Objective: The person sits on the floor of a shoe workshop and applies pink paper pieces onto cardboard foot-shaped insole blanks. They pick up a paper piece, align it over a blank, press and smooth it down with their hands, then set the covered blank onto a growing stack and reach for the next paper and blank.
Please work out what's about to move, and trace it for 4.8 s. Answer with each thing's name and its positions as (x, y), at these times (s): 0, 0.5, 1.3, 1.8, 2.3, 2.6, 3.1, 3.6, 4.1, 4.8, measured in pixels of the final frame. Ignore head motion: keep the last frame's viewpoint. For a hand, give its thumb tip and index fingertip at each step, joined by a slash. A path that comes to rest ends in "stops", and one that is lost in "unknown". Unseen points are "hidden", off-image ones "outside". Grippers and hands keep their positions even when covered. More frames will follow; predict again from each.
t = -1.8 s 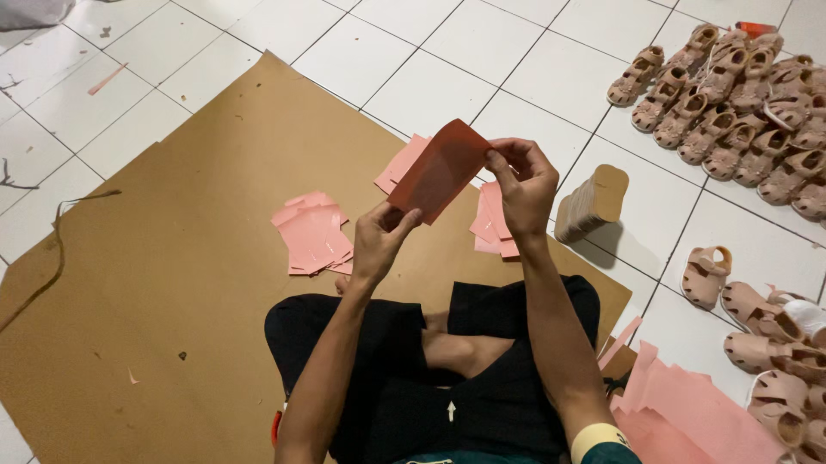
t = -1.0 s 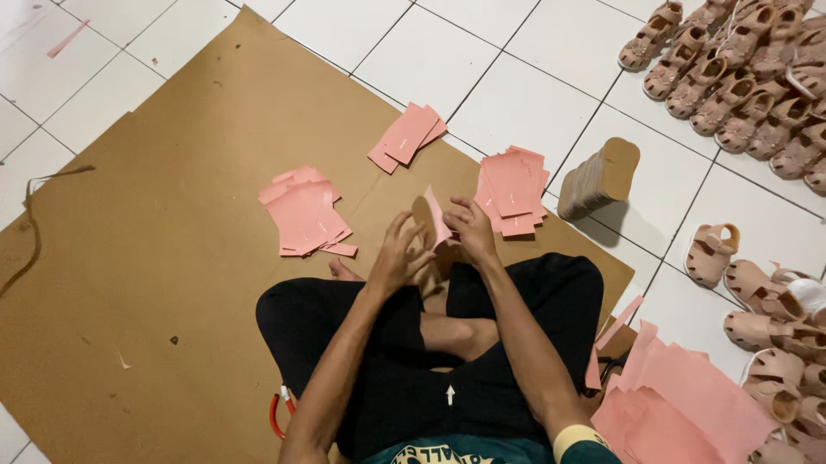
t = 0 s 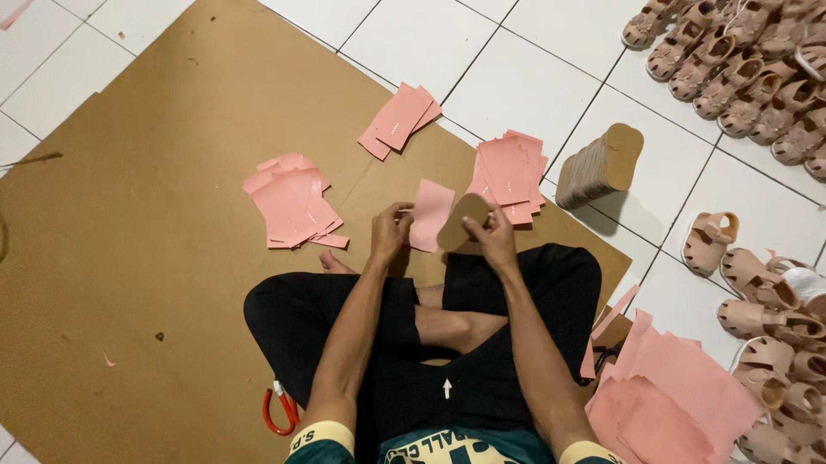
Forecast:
pink paper sheet: (430, 215) (433, 213) (425, 210) (427, 210) (428, 210) (428, 210) (428, 210) (428, 210) (428, 210) (423, 164)
cardboard insole blank: (463, 222) (466, 208) (452, 202) (430, 209) (429, 208) (428, 208) (427, 207) (428, 208) (428, 208) (433, 183)
left hand: (414, 210)/(414, 198) (413, 235)/(405, 219) (395, 237)/(395, 215) (400, 240)/(402, 216) (401, 241)/(402, 215) (401, 241)/(401, 217) (400, 240)/(401, 216) (403, 240)/(407, 216) (405, 243)/(406, 220) (403, 199)/(409, 193)
right hand: (463, 216)/(472, 203) (471, 203)/(476, 195) (458, 197)/(474, 183) (434, 201)/(453, 187) (433, 202)/(450, 189) (433, 202)/(450, 189) (431, 202)/(450, 190) (440, 200)/(455, 188) (441, 204)/(466, 191) (443, 194)/(441, 186)

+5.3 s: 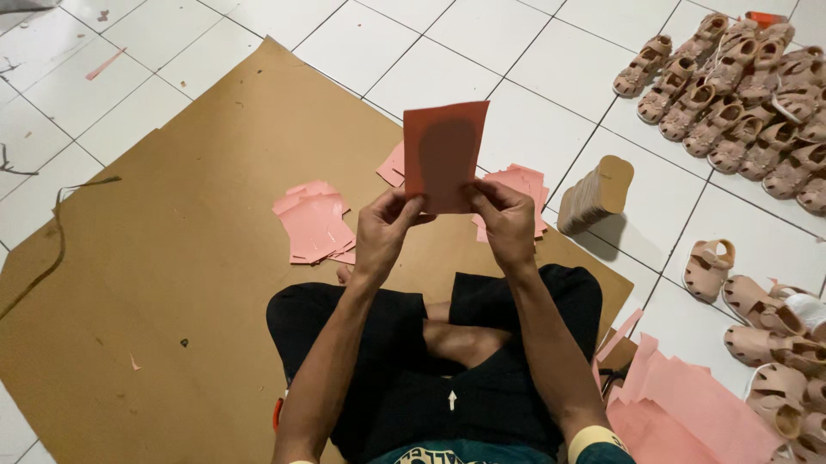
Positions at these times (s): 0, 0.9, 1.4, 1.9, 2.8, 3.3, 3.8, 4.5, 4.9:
pink paper sheet: (443, 157) (435, 199) (424, 217) (435, 215) (445, 218) (434, 155) (415, 183) (425, 158) (431, 158)
cardboard insole blank: (447, 162) (431, 170) (422, 175) hidden hidden hidden (419, 140) hidden hidden
left hand: (419, 197)/(427, 193) (416, 218)/(389, 175) (410, 207)/(414, 178) (434, 220)/(434, 193) (420, 207)/(414, 189) (399, 199)/(391, 189) (401, 211)/(402, 194) (416, 214)/(417, 197) (417, 217)/(419, 194)
right hand: (472, 191)/(466, 181) (463, 180)/(460, 152) (440, 200)/(441, 190) (456, 169)/(453, 160) (454, 166)/(454, 156) (474, 152)/(478, 132) (449, 167)/(461, 154) (460, 114)/(458, 110) (458, 117)/(459, 103)

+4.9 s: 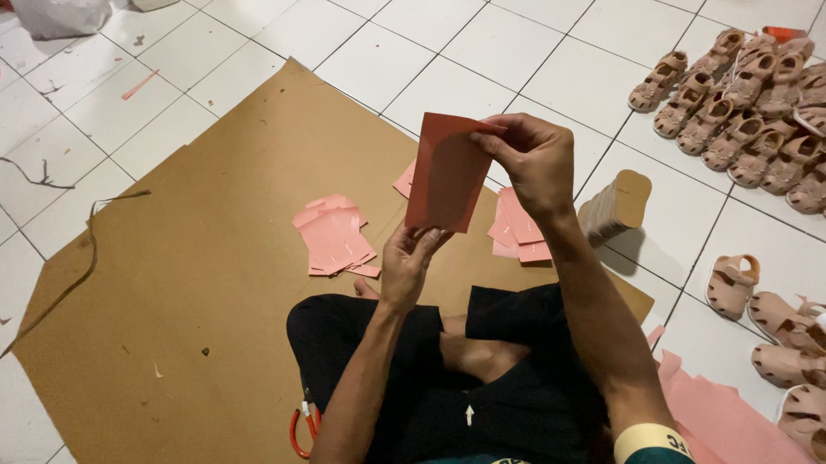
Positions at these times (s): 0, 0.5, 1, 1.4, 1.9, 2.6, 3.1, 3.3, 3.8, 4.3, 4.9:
pink paper sheet: (450, 173) (434, 144) (435, 118) (426, 183) (452, 207) (451, 215) (460, 234) (433, 157) (442, 186) (445, 175) (446, 160)
cardboard insole blank: hidden (439, 149) (441, 124) hidden hidden hidden hidden hidden (462, 141) hidden hidden
left hand: (436, 229)/(438, 207) (408, 176)/(417, 166) (420, 184)/(425, 176) (420, 187)/(368, 148) (443, 217)/(434, 188) (443, 215)/(444, 198) (438, 212)/(440, 190) (385, 180)/(381, 173) (430, 219)/(431, 210) (433, 221)/(434, 208) (437, 226)/(425, 193)
right hand: (478, 134)/(478, 120) (459, 172)/(452, 159) (474, 153)/(465, 141) (480, 171)/(462, 162) (471, 168)/(464, 156) (468, 169)/(464, 160) (454, 194)/(460, 172) (515, 138)/(527, 115) (482, 158)/(481, 147) (479, 139)/(475, 128) (475, 113)/(474, 104)

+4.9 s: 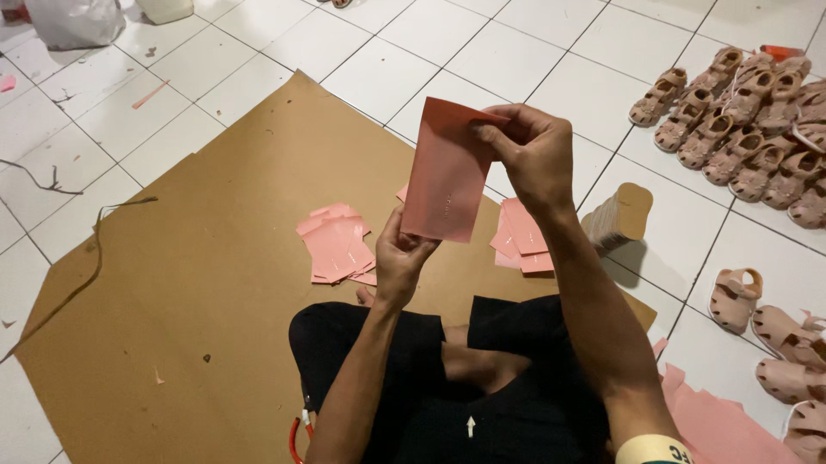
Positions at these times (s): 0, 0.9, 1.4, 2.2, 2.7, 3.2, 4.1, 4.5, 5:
pink paper sheet: (450, 170) (446, 172) (454, 177) (449, 173) (434, 198) (439, 260) (441, 254) (435, 258) (460, 252)
left hand: (440, 235)/(429, 202) (444, 223)/(440, 206) (446, 236)/(448, 212) (431, 200)/(437, 188) (443, 253)/(451, 242) (429, 285)/(428, 255) (433, 297)/(427, 260) (440, 299)/(424, 260) (437, 286)/(438, 258)
right hand: (479, 125)/(478, 116) (481, 132)/(475, 120) (479, 129)/(485, 120) (467, 215)/(464, 203) (474, 213)/(470, 214) (416, 288)/(434, 255) (402, 263)/(407, 240) (457, 261)/(469, 231) (446, 284)/(462, 261)

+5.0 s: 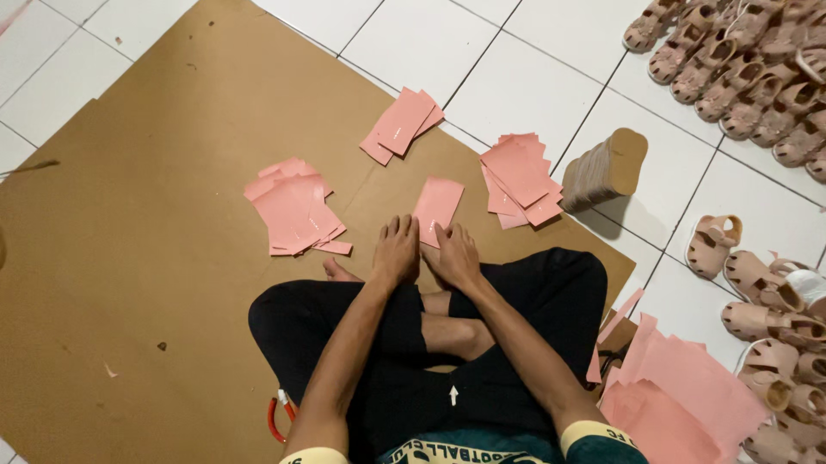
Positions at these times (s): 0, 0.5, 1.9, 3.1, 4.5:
pink paper sheet: (436, 211) (436, 207) (429, 215) (415, 211) (426, 212)
left hand: (412, 250)/(412, 218) (433, 272)/(423, 236) (440, 272)/(427, 232) (401, 248)/(398, 220) (413, 229)/(395, 217)
right hand: (423, 249)/(439, 221) (406, 221)/(424, 184) (421, 193)/(426, 164) (375, 223)/(389, 190) (443, 225)/(445, 222)

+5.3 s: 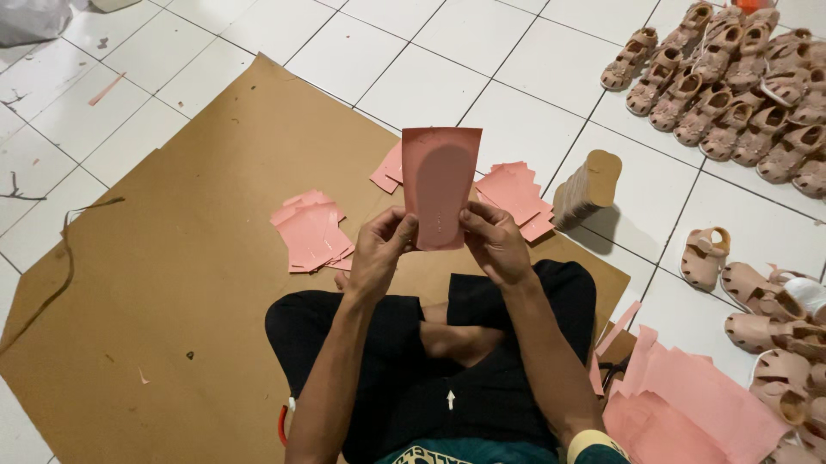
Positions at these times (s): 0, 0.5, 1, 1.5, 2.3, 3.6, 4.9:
pink paper sheet: (439, 188) (438, 237) (427, 253) (420, 247) (432, 261) (426, 255) (442, 243)
cardboard insole blank: (441, 193) (438, 202) (434, 211) (430, 220) (435, 227) (437, 224) hidden
left hand: (412, 217)/(423, 225) (429, 242)/(421, 217) (426, 238)/(423, 229) (418, 238)/(425, 232) (423, 240)/(431, 237) (428, 225)/(426, 230) (447, 305)/(440, 259)
right hand: (468, 213)/(455, 205) (446, 231)/(442, 222) (446, 226)/(449, 212) (421, 251)/(424, 239) (441, 233)/(446, 216) (432, 275)/(446, 209) (453, 195)/(454, 193)

